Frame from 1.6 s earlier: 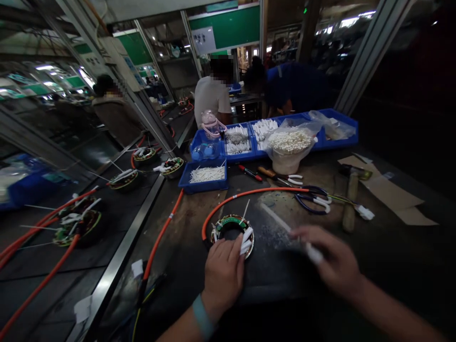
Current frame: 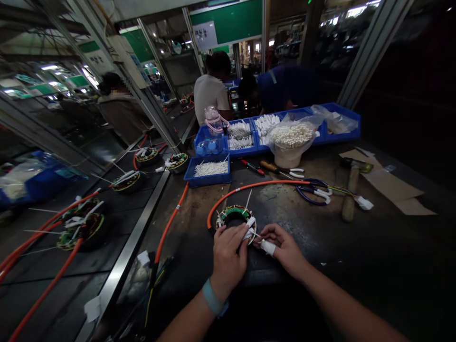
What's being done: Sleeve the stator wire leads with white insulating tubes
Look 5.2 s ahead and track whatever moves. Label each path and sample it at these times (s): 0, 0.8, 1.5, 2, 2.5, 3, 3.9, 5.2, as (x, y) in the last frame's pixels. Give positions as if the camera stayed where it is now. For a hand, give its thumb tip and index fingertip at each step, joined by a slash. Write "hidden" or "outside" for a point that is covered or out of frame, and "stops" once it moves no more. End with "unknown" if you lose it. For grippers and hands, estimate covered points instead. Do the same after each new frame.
white zip tie: hidden hidden hidden hidden hidden (259, 267) (257, 268) (245, 247)
left hand: (245, 239)/(253, 229) (243, 240)/(247, 231) (251, 242)/(247, 239) (248, 242)/(243, 230) (236, 242)/(245, 225) (236, 243)/(243, 225) (239, 243)/(243, 221) (239, 242)/(246, 231)
right hand: (259, 245)/(262, 236) (247, 230)/(252, 234) (243, 224)/(246, 228) (290, 153)/(285, 151) (302, 148)/(302, 141) (295, 322)/(288, 311) (291, 319)/(280, 313) (245, 262)/(254, 263)

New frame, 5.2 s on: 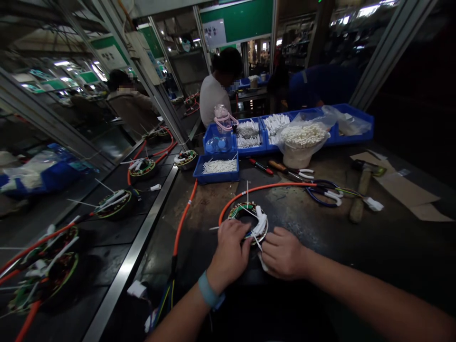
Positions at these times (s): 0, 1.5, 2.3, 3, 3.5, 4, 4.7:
white zip tie: (257, 243) (256, 223) stops
white zip tie: hidden hidden (278, 211) (283, 268) (277, 261) (274, 270) (266, 261)
left hand: (249, 238)/(257, 228) (253, 241)/(248, 244) (254, 243)/(258, 229) (254, 245)/(256, 237) (253, 245)/(256, 231) (254, 247)/(258, 238) (253, 246)/(257, 231)
right hand: (257, 258)/(265, 259) (299, 151)/(294, 147) (308, 231)/(303, 226) (333, 329)/(316, 322) (314, 308)/(298, 309) (313, 322)/(299, 312) (294, 299)/(281, 296)

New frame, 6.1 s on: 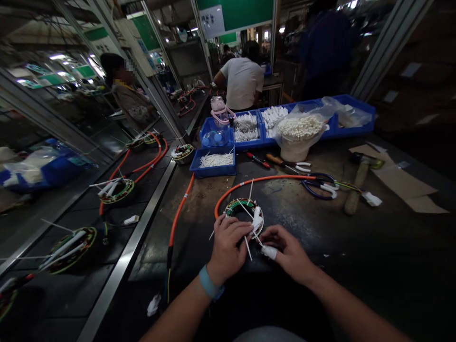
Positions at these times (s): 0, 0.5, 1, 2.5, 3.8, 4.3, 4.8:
blue-handled cutters with white tips: (320, 186) (320, 186) (320, 186) (320, 186) hidden hidden (287, 251)
left hand: (248, 236)/(256, 231) (248, 235)/(256, 230) (248, 235)/(256, 231) (249, 236)/(248, 237) (244, 247)/(238, 240) (247, 247)/(246, 234) (243, 244)/(236, 239)
right hand: (264, 250)/(264, 239) (262, 250)/(264, 239) (260, 248)/(264, 238) (244, 220)/(246, 223) unknown

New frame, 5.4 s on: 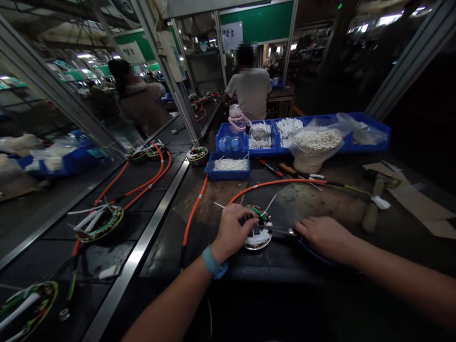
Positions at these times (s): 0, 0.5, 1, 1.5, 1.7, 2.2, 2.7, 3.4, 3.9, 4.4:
blue-handled cutters with white tips: (301, 237) (295, 228) (276, 218) (276, 218) (275, 219) (295, 227) (291, 239) (305, 226) (301, 220) (301, 220)
bunch of white zip tie offcuts: hidden hidden (239, 211) (228, 212) (232, 211) (226, 226) (242, 232) (219, 192) hidden hidden
left hand: (256, 219)/(257, 218) (261, 198)/(263, 200) (244, 207)/(248, 208) (229, 208)/(233, 200) (235, 210)/(238, 211) (232, 222)/(235, 211) (253, 227)/(255, 230) (221, 180)/(224, 181) (267, 242)/(266, 225) (269, 252)/(270, 241)
right hand: (307, 231)/(298, 230) (301, 223)/(293, 218) (277, 210)/(272, 209) (278, 213)/(270, 211) (272, 214)/(268, 215) (301, 221)/(288, 219) (295, 232)/(289, 235) (307, 227)/(302, 216) (311, 183)/(306, 183) (378, 176)/(359, 176)

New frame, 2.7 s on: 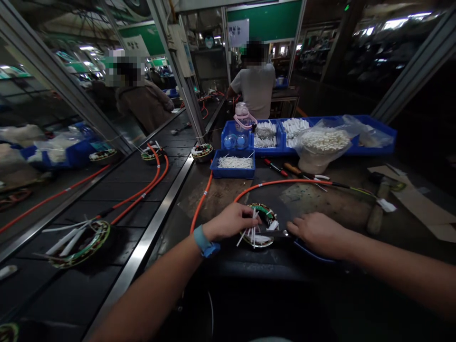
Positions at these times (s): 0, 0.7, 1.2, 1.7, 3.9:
stator ring with orange cable: (259, 226) (259, 226) (257, 226) (262, 225) (201, 231)
blue-handled cutters with white tips: (298, 237) (310, 225) (306, 219) stops
bunch of white zip tie offcuts: (250, 229) (226, 189) hidden hidden hidden
left hand: (261, 225)/(262, 227) (229, 177)/(231, 179) (274, 240)/(272, 223) (277, 249)/(277, 239) (141, 223)/(170, 244)
right hand: (301, 231)/(295, 234) (312, 227)/(307, 216) (316, 184)/(311, 184) (392, 177)/(371, 176) unknown

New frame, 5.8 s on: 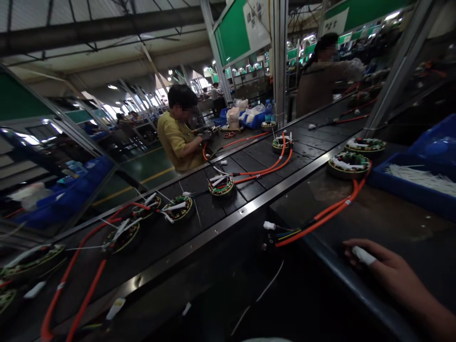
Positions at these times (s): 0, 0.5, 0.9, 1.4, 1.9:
stator with orange cable and loose sleeves: (123, 237) (115, 241) (109, 244) (169, 205) (169, 205)
right hand: (355, 255)/(345, 245) (356, 249)/(348, 242) (355, 250)/(346, 243) (354, 246)/(342, 244) (352, 244)/(342, 240)

